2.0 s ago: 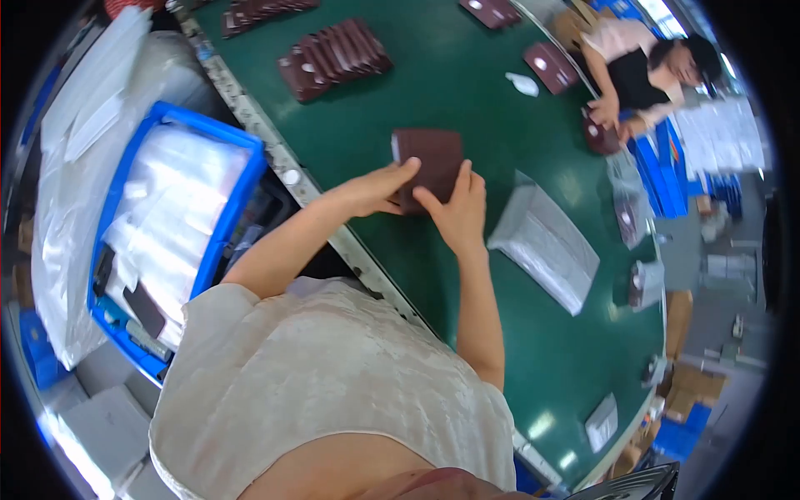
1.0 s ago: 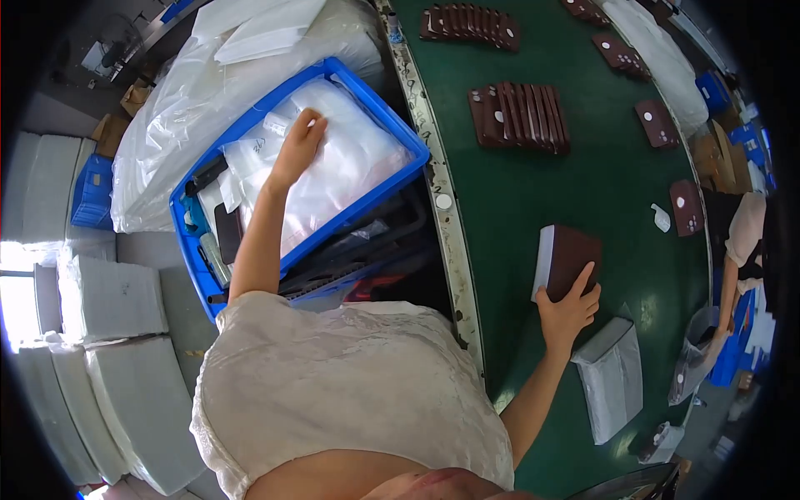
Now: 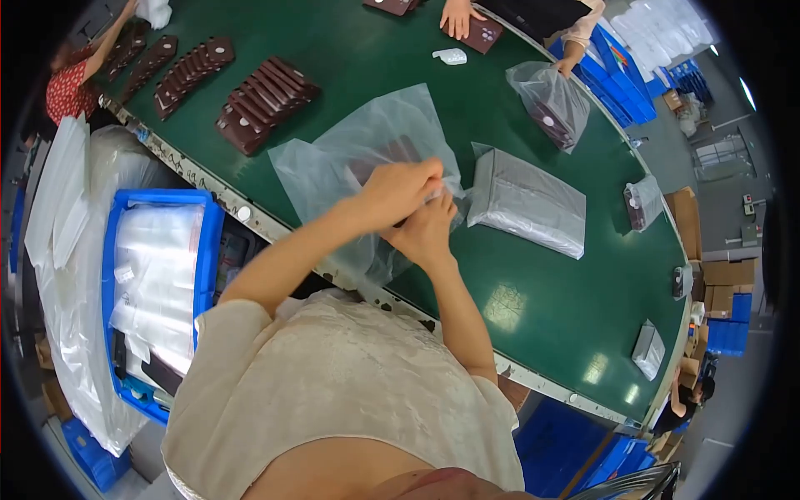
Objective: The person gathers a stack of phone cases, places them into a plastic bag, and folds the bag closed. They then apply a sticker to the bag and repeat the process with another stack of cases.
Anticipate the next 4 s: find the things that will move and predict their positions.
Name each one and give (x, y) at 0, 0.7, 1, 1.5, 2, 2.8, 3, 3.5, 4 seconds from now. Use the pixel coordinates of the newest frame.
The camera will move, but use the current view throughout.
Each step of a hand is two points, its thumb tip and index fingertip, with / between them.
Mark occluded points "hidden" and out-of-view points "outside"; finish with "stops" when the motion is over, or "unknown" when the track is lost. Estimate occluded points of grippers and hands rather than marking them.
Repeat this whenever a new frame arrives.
stack of maroon phone cases: (385, 172) (380, 90) (366, 110) (368, 123) (370, 124) (332, 106) stops
clear plastic bag: (362, 175) (351, 137) (351, 159) (351, 175) (362, 168) (332, 155) stops
left hand: (434, 191)/(427, 179) (309, 229)/(303, 232) (304, 253)/(300, 254) (298, 234)/(299, 228) (355, 169)/(338, 139) (232, 146)/(227, 142) (247, 115)/(248, 119) (261, 92)/(250, 99) (253, 122)/(230, 108)
right hand: (388, 228)/(416, 171) (365, 126)/(401, 80) (356, 143)/(391, 97) (356, 164)/(392, 118) (365, 172)/(417, 146) (300, 89)/(313, 69) (282, 92)/(304, 74) (278, 86)/(300, 76) (277, 115)/(291, 92)

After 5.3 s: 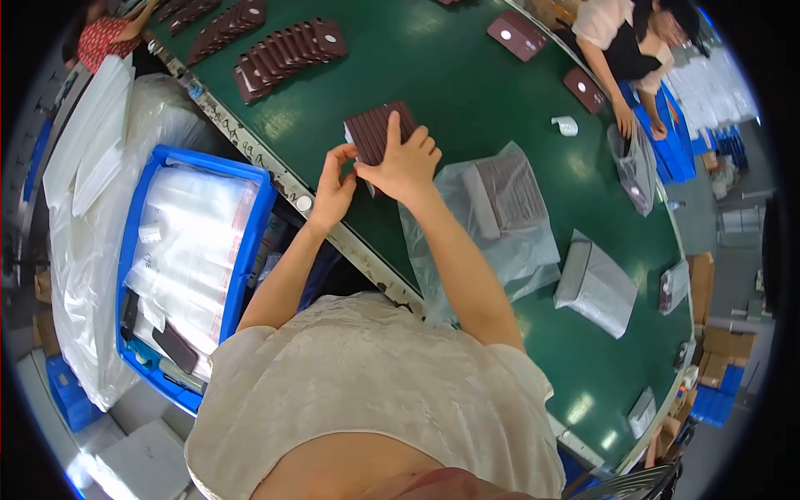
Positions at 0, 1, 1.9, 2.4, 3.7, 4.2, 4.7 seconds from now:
clear plastic bag: (485, 229) (486, 236) (494, 227) (492, 226) (481, 166) (489, 180) (489, 180)
stack of maroon phone cases: (380, 137) (548, 319) (473, 236) (470, 212) (474, 162) stops
small stack of maroon phone cases: (316, 43) (316, 43) (316, 43) (316, 43) (316, 43) (341, 61) (375, 71)
left hand: (355, 178)/(356, 148) (479, 302)/(482, 291) (498, 306)/(500, 301) (430, 218)/(425, 227) (413, 138)/(404, 134) (343, 69)/(320, 51) (366, 63)/(356, 47)
right hand: (363, 168)/(401, 117) (566, 357)/(579, 291) (472, 274)/(515, 232) (464, 249)/(504, 212) (404, 216)/(399, 182) (427, 179)/(431, 155) (434, 176)/(444, 145)

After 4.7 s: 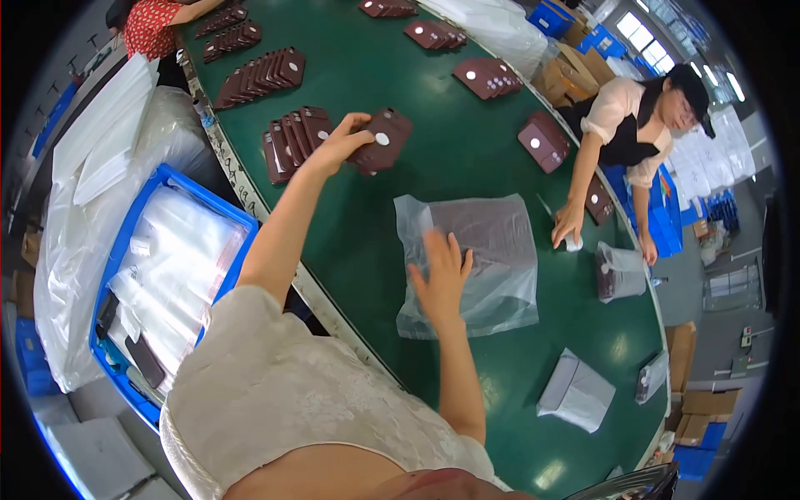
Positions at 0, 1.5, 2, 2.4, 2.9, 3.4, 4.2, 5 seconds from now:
clear plastic bag: (472, 262) (472, 262) (472, 262) (472, 262) (477, 265) (475, 272) (470, 275) (451, 256)
small stack of maroon phone cases: (381, 140) (376, 275) (385, 283) (489, 362) (500, 360) (480, 360) (479, 333) (451, 288)
left hand: (370, 138)/(365, 118) (347, 235)/(368, 233) (351, 235)/(370, 237) (429, 293)/(427, 284) (461, 318)/(459, 312) (452, 324)/(449, 322) (418, 330)/(420, 328) (399, 313)/(401, 309)
right hand: (415, 266)/(429, 238) (373, 293)/(412, 272) (376, 296)/(412, 276) (460, 371)/(498, 365) (489, 368)/(505, 360) (442, 347)/(474, 345) (432, 330)/(468, 325) (405, 303)/(432, 292)

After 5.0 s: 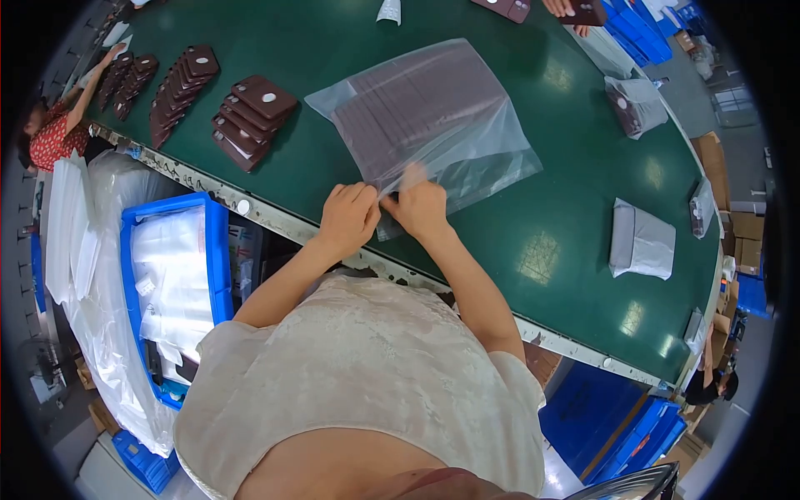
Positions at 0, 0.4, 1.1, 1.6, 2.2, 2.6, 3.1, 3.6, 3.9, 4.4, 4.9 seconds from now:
stack of maroon phone cases: (465, 82) (465, 82) (465, 82) (465, 82) (491, 133) (496, 77) (488, 90) stops
clear plastic bag: (428, 125) (430, 132) (430, 126) (418, 117) (431, 116) (436, 96) (432, 116) (430, 116) (434, 122) (434, 116) (437, 87)
stack of maroon phone cases: (410, 106) (410, 106) (410, 106) (410, 106) (414, 122) (431, 61) (430, 80) stops
small stack of maroon phone cases: (372, 144) (356, 118) (338, 63) (338, 63) (352, 110) (374, 49) (381, 77) stops
thin adhesive backing strip: hidden hidden hidden hidden hidden hidden hidden (466, 217) (499, 349) hidden hidden
left hand: (374, 206)/(373, 201) (345, 89)/(343, 85) (364, 177)/(349, 173) (336, 143)/(332, 133) (327, 51)/(347, 46) (329, 91)/(354, 76) (408, 116)/(426, 105) (407, 140)/(437, 136) (396, 140)/(431, 135) (361, 154)/(370, 150) (357, 69)/(361, 84)
right hand: (382, 193)/(406, 167) (365, 186)/(396, 169) (373, 174)/(363, 166) (447, 150)/(461, 124) (552, 79)/(544, 69) (541, 134)/(533, 122) (455, 182)/(456, 176) (513, 259)/(518, 256) (538, 342)/(539, 342) (504, 176)/(505, 157) (528, 92)/(520, 97)

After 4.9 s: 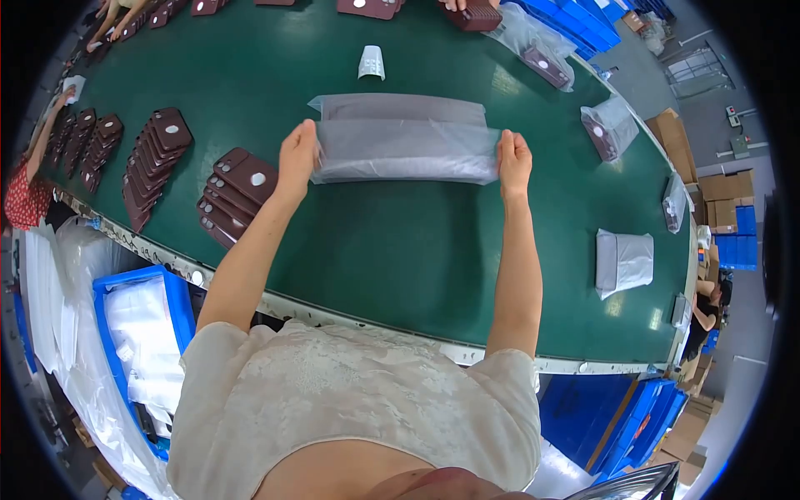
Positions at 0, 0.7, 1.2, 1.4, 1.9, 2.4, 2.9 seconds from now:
white sticker sheet: (371, 62) (374, 61) (419, 79) (396, 96) (332, 50) stops
small white sticker: hidden hidden hidden hidden (382, 198) (337, 177) hidden
left hand: (313, 129)/(318, 145) (373, 67)/(355, 68) (403, 75)/(398, 73) (405, 88)/(400, 85) (309, 70)/(295, 60) (203, 232)/(209, 225) (217, 257)/(226, 243)
right hand: (502, 136)/(493, 143) (484, 160)/(484, 158) (441, 92)/(442, 82) (420, 86)/(415, 77) (390, 197)/(380, 202) (343, 173)/(335, 181) (288, 165)/(295, 147)

